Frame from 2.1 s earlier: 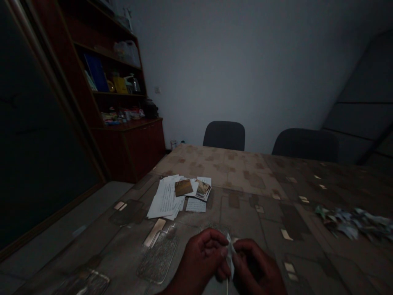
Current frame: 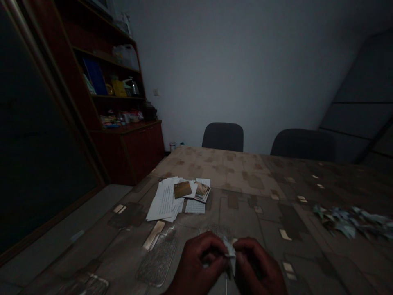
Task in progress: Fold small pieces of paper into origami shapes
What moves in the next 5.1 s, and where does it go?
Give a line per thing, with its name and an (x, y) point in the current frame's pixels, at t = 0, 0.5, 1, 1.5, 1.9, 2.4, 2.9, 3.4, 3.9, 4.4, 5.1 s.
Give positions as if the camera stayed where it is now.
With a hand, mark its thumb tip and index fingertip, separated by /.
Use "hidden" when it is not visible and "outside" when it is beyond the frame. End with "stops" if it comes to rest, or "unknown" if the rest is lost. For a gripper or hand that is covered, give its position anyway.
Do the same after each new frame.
small pale folded origami paper: (231, 253) (230, 255) (232, 256) (232, 253) (230, 254) (229, 253) (229, 250) (234, 247) (235, 246) (230, 249) (229, 253)
left hand: (227, 259)/(229, 261) (225, 244)/(224, 240) (231, 257)/(229, 244) (232, 253)/(227, 240) (235, 258)/(227, 245) (234, 252)/(226, 250) (224, 254)/(225, 247) (227, 264)/(229, 246) (227, 265)/(230, 246) (228, 262)/(232, 246) (227, 258)/(229, 233)
right hand: (238, 251)/(232, 255) (236, 249)/(235, 259) (236, 247)/(234, 256) (237, 245)/(236, 253) (233, 249)/(232, 256) (235, 249)/(233, 256) (234, 251)/(231, 246) (232, 255)/(231, 242) (236, 248)/(230, 235) (236, 250)/(231, 235) (233, 253)/(234, 260)

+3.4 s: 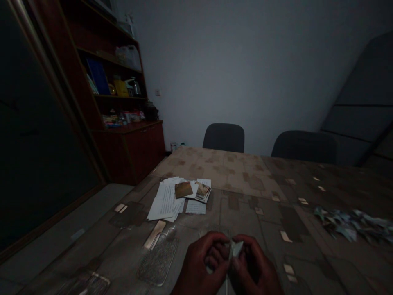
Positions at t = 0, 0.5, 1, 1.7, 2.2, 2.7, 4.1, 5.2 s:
small pale folded origami paper: (235, 248) (235, 247) (231, 250) (229, 254) (231, 252) (230, 260) (231, 255) (233, 262)
left hand: (227, 265)/(230, 247) (228, 266)/(231, 247) (229, 263)/(233, 246) (228, 259)/(229, 234) (227, 263)/(228, 234) (230, 259)/(226, 263) (232, 258)/(225, 261) (233, 260)/(228, 256)
right hand: (232, 256)/(232, 243) (237, 249)/(231, 236) (237, 251)/(232, 236) (234, 254)/(234, 261) (233, 254)/(233, 242) (237, 247)/(242, 268) (233, 250)/(235, 263) (236, 244)/(244, 264)

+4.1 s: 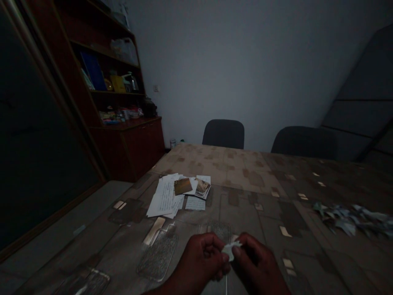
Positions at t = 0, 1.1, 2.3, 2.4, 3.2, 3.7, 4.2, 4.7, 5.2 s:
left hand: (231, 253)/(224, 255) (233, 255)/(228, 251) (229, 255)/(224, 246) (231, 254)/(225, 245) (232, 247)/(226, 247) (228, 242)/(222, 244) (228, 251)/(224, 237) (233, 256)/(224, 254) (229, 259)/(226, 252)
right hand: (232, 245)/(235, 258) (235, 239)/(243, 259) (237, 256)/(235, 261) (236, 256)/(234, 262) (235, 247)/(234, 242) (234, 249)/(231, 243) (234, 251)/(231, 247) (232, 251)/(235, 258) (232, 255)/(233, 263)

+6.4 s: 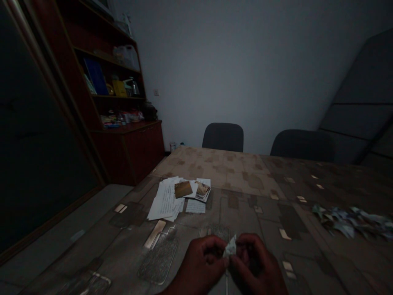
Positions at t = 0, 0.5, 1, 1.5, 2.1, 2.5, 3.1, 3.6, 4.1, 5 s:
small pale folded origami paper: (230, 247) (230, 247) (230, 246) (231, 249) (233, 259) (229, 245) (229, 242) (229, 245) (231, 247) (230, 257)
left hand: (232, 262)/(231, 257) (229, 255)/(229, 259) (235, 257)/(234, 266) (233, 250)/(228, 263) (234, 256)/(226, 268) (229, 253)/(225, 234) (228, 245)/(222, 245) (226, 254)/(228, 253) (228, 258)/(231, 257) (229, 263)/(227, 253)
right hand: (234, 255)/(235, 248) (237, 252)/(237, 239) (234, 255)/(234, 262) (243, 244)/(237, 243) (242, 250)/(238, 259) (240, 249)/(240, 257) (234, 250)/(236, 263) (232, 254)/(230, 257) (233, 252)/(230, 259) (237, 248)/(237, 265)

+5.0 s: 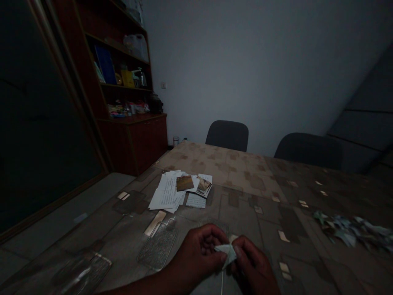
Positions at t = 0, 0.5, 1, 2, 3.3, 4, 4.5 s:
small pale folded origami paper: (227, 252) (228, 246) (230, 245) (229, 252) (225, 248) (228, 244) (227, 242)
left hand: (227, 259)/(225, 249) (231, 250)/(217, 249) (233, 254)/(224, 251) (230, 257)/(226, 251) (223, 239)/(220, 248) (220, 225)/(224, 242) (230, 245)/(223, 241)
right hand: (235, 244)/(234, 261) (228, 258)/(236, 240) (232, 250)/(230, 255) (235, 249)/(235, 257) (233, 243)/(237, 262) (237, 237)/(237, 258) (236, 239)/(237, 260)

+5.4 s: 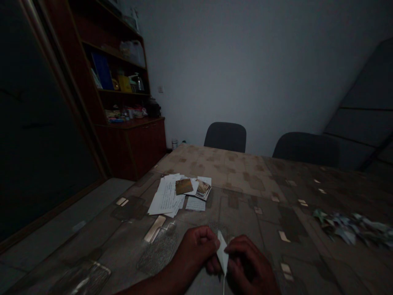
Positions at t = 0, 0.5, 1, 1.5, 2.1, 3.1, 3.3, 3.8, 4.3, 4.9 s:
small pale folded origami paper: (222, 252) (223, 251) (227, 251) (226, 247) (227, 252) (224, 249) (226, 251) (225, 250) (228, 244) (227, 243)
left hand: (225, 238)/(218, 248) (226, 241)/(219, 250) (228, 246)/(223, 237) (222, 257)/(222, 244) (225, 256)/(224, 255) (226, 245)/(217, 250) (228, 249)/(220, 254) (225, 242)/(218, 250) (223, 238)/(220, 239) (223, 251)/(221, 246)
right hand: (231, 261)/(225, 258) (231, 257)/(226, 259) (233, 249)/(230, 255) (231, 255)/(230, 257) (231, 253)/(231, 262) (231, 252)/(227, 259) (230, 252)/(229, 264) (227, 258)/(224, 265) (231, 251)/(228, 262) (230, 250)/(226, 257)

